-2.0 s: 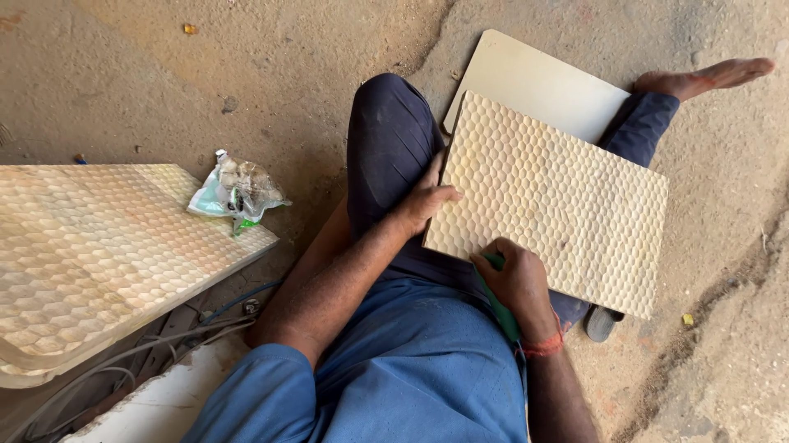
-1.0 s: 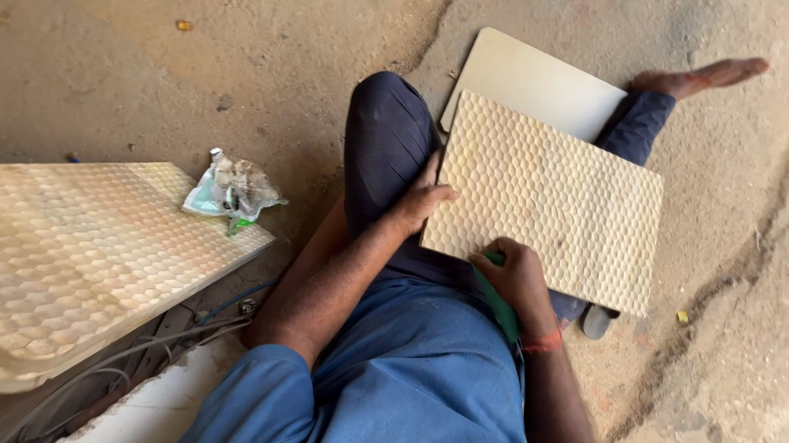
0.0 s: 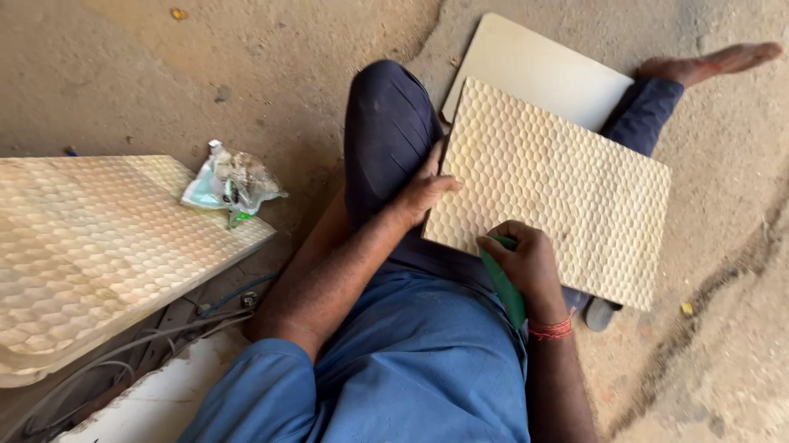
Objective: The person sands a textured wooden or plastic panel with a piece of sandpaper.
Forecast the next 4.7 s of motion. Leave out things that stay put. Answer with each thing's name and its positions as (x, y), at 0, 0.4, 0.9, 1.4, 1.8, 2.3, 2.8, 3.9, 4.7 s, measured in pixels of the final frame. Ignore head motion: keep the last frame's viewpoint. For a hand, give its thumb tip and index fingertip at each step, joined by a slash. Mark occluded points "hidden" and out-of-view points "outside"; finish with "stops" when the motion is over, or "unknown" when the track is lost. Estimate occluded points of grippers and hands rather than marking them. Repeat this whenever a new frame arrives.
folded green sandpaper: (503, 283) (494, 282) (495, 285) (492, 276) (488, 268) (488, 266) (491, 273) (486, 260) (586, 303)
right hand: (481, 244)/(488, 245) (469, 236)/(481, 235) (470, 240)/(481, 239) (473, 233)/(484, 234) (468, 225)/(479, 225) (469, 221)/(480, 224) (471, 229)/(479, 230) (461, 215)/(471, 216) (617, 261)/(608, 265)

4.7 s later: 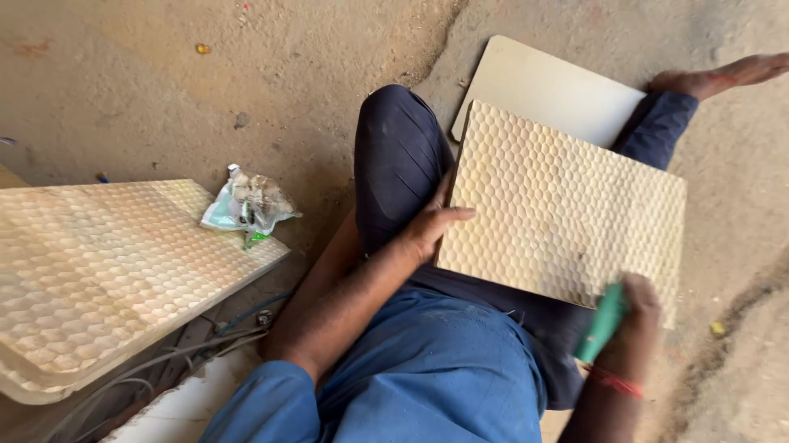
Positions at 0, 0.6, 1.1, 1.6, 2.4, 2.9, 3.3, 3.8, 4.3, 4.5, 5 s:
rectangular honeycomb-textured wooden panel: (567, 212) (579, 203) (553, 241) (545, 241) (530, 248) (539, 234) (535, 234) (523, 233) (531, 238) (519, 233) (525, 246)
folded green sandpaper: (603, 322) (597, 341) (594, 352) (598, 360) (570, 347) (571, 351) (572, 349) (559, 345) (576, 359) (589, 352) (557, 285)
left hand: (471, 215)/(465, 164) (482, 218)/(479, 160) (466, 234)/(467, 188) (471, 236)/(474, 186) (471, 239)/(472, 194) (461, 228)/(460, 171) (454, 225)/(452, 175) (439, 220)/(433, 184) (450, 241)/(447, 185) (460, 264)/(462, 213) (483, 226)/(478, 179)

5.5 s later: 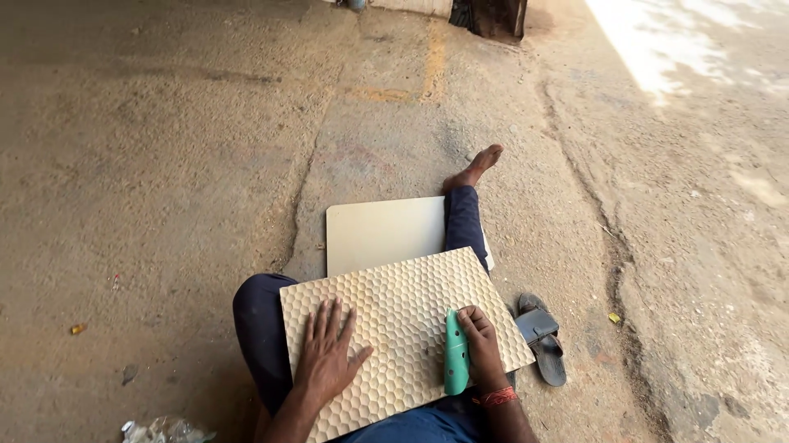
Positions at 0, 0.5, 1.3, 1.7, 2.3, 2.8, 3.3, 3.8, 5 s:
folded green sandpaper: (456, 353) (452, 355) (450, 355) (449, 356) (450, 356) (447, 357) (447, 358) (447, 356) (371, 351)
left hand: (370, 347)/(350, 306) (387, 395)/(370, 346) (341, 353)/(317, 326) (385, 380)/(373, 336) (360, 321)/(342, 286) (364, 358)/(346, 318) (362, 363)/(351, 329) (355, 393)/(348, 367) (393, 374)/(363, 318)
right hand: (461, 314)/(456, 320) (458, 316)/(452, 322) (456, 317)/(450, 321) (455, 317)/(450, 323) (456, 316)/(451, 323) (452, 318)/(447, 325) (453, 318)/(447, 323) (452, 318)/(447, 323) (390, 344)/(375, 335)

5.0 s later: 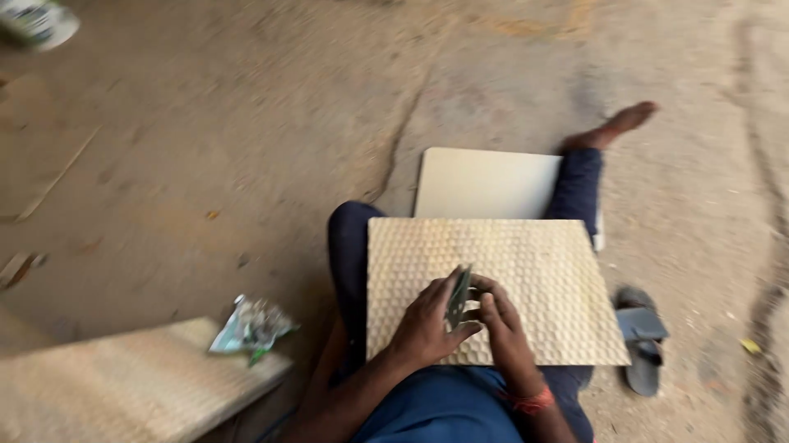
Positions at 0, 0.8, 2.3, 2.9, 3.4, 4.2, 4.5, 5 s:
folded green sandpaper: (459, 298) (334, 231) (348, 226) (354, 229) (359, 224) (345, 219) (349, 216) (352, 218)
left hand: (477, 326)/(457, 264) (381, 235)/(388, 219) (393, 237)/(396, 222) (399, 238)/(402, 227) (398, 236)/(401, 224) (386, 228)/(396, 215) (391, 230)/(398, 221) (394, 232)/(401, 226)
right hand: (480, 296)/(467, 283) (510, 287)/(498, 282) (509, 287)/(495, 281) (512, 287)/(499, 282) (511, 287)/(497, 280) (506, 296)/(494, 288) stops

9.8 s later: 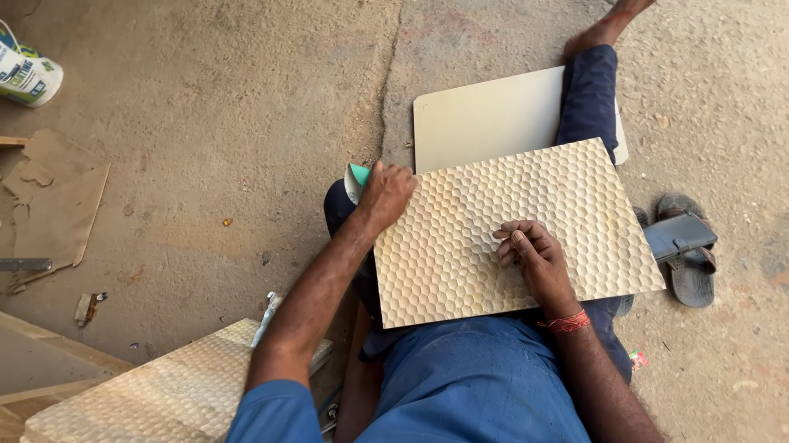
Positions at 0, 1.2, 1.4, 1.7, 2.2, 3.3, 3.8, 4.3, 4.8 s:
folded green sandpaper: (357, 180) (357, 183) (358, 191) (356, 188) (359, 187) (353, 199) (356, 192) stops

